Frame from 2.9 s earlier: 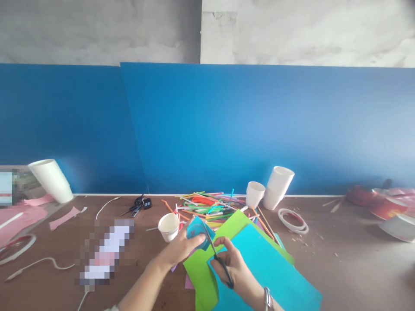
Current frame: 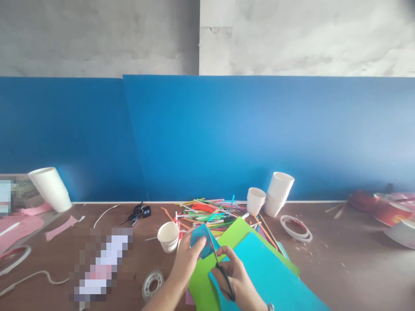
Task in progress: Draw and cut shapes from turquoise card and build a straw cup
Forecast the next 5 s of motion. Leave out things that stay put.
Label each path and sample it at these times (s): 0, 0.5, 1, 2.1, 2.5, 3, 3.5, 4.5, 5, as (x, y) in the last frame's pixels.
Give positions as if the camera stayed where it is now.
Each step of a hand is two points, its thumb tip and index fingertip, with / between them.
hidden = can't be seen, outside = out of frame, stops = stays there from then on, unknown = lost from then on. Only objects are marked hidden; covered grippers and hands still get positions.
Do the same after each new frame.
left hand: (206, 235)/(206, 228) (207, 239)/(209, 231) (206, 240)/(207, 230) (209, 238)/(209, 233) (209, 239)/(208, 233) (208, 238)/(208, 229) (206, 239)/(204, 225) (207, 242)/(207, 226) (205, 245)/(206, 228)

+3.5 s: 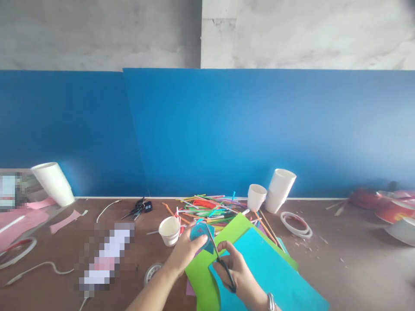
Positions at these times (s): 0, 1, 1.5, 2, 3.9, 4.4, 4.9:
small turquoise card cutout: (200, 237) (200, 239) (199, 240) (201, 242) (198, 244) (197, 246) (196, 248)
black-handled scissors: (219, 258) (219, 260) (218, 260) (219, 260) (217, 263) (217, 265) (217, 267)
left hand: (207, 235)/(205, 222) (208, 238)/(208, 223) (206, 241)/(207, 224) (206, 236)/(207, 227) (203, 241)/(205, 231) (203, 244)/(206, 232) (199, 248)/(202, 230)
right hand: (210, 262)/(217, 255) (209, 264)/(217, 254) (210, 266)/(217, 255) (211, 265)/(217, 253) (208, 268)/(215, 257) (209, 271)/(214, 259) (212, 276)/(214, 263)

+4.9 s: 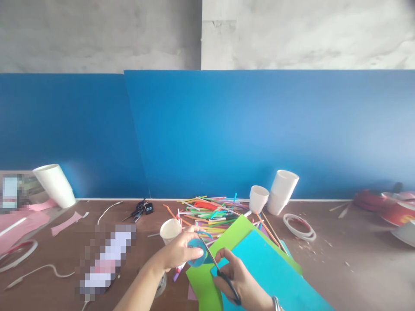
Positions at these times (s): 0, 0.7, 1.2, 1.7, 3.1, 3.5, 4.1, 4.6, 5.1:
small turquoise card cutout: (197, 251) (206, 257) (208, 252) (206, 252) stops
black-handled scissors: (219, 271) (225, 256) (230, 248) (235, 252) (236, 274) stops
green card sheet: (233, 262) (233, 262) (233, 262) (233, 262) (249, 278) (251, 259) stops
bunch of yellow and pink straws: hidden hidden hidden hidden hidden hidden (201, 216) (201, 229) (205, 233)
left hand: (201, 252)/(204, 232) (209, 265)/(212, 241) (202, 241)/(204, 244) (196, 249)/(206, 237) (203, 304)/(221, 292) (213, 266)/(220, 256) (209, 219)/(211, 219) (203, 216)/(203, 219) (208, 218)/(207, 227)
right hand: (214, 281)/(216, 266) (212, 255)/(216, 243) (219, 248)/(224, 241) (229, 253)/(231, 243) (246, 276)/(241, 276) (215, 225)/(215, 219) (210, 226)/(210, 231) (229, 232)/(224, 232) (215, 220)/(216, 227)

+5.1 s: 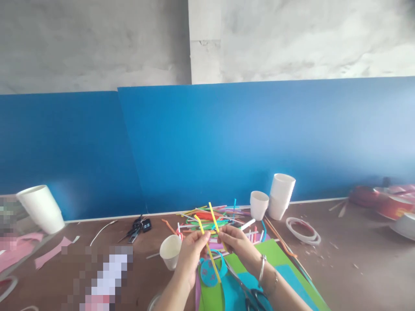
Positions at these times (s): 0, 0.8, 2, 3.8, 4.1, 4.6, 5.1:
bunch of yellow and pink straws: (209, 248) (202, 243) hidden (203, 256) (203, 254) (199, 258) (202, 258)
green straw: hidden hidden hidden (208, 242) (210, 242) (233, 224) hidden
left hand: (210, 231)/(210, 240) (198, 225)/(201, 228) (219, 261)/(227, 249) (208, 231)/(208, 227) (208, 232)/(208, 228) (205, 235)/(203, 232) (210, 237)/(206, 235)
right hand: (217, 232)/(219, 240) (216, 259)/(211, 268) unknown

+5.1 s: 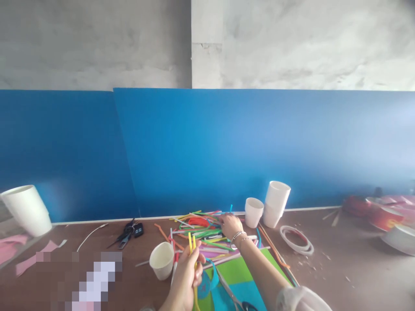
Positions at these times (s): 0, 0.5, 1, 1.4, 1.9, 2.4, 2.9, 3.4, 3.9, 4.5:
bunch of yellow and pink straws: (194, 268) (194, 269) (197, 270) (198, 267) (201, 272) (206, 272) (205, 276) (204, 277) (210, 279) (210, 276)
left hand: (203, 246)/(199, 243) (202, 246)/(201, 243) (198, 245)/(197, 240) (197, 243)/(198, 238) (202, 246)/(201, 234) (214, 254)/(218, 254) (216, 254)/(216, 261) (212, 250)/(217, 263) (220, 262)/(224, 262) (219, 257)/(222, 262)
right hand: (218, 223)/(219, 218) (225, 221)/(225, 216) (246, 246)/(248, 252) (223, 290)/(223, 291) (205, 268)/(207, 274) (207, 237)/(205, 246) (205, 243)/(204, 235) (206, 241)/(206, 243) (213, 237)/(213, 245) (214, 236)/(205, 250)

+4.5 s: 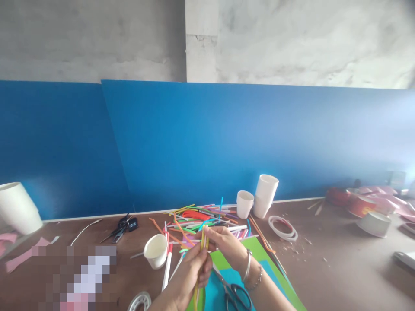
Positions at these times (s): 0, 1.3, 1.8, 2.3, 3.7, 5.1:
bunch of yellow and pink straws: (201, 262) (203, 269) (172, 255) (157, 257) (183, 262) (184, 266)
small clear tape roll: (139, 303) (139, 303) (139, 303) (177, 253) (205, 246) (203, 245)
left hand: (210, 244)/(213, 250) (212, 247)/(212, 258) (184, 229)/(185, 232) (173, 226)/(174, 233) (204, 245)/(202, 245) (202, 244)/(200, 243)
right hand: (205, 226)/(197, 240) (197, 232)/(192, 245) (176, 260)/(175, 261) (181, 249)/(176, 248) (212, 244)/(211, 250) (210, 239)/(212, 248)

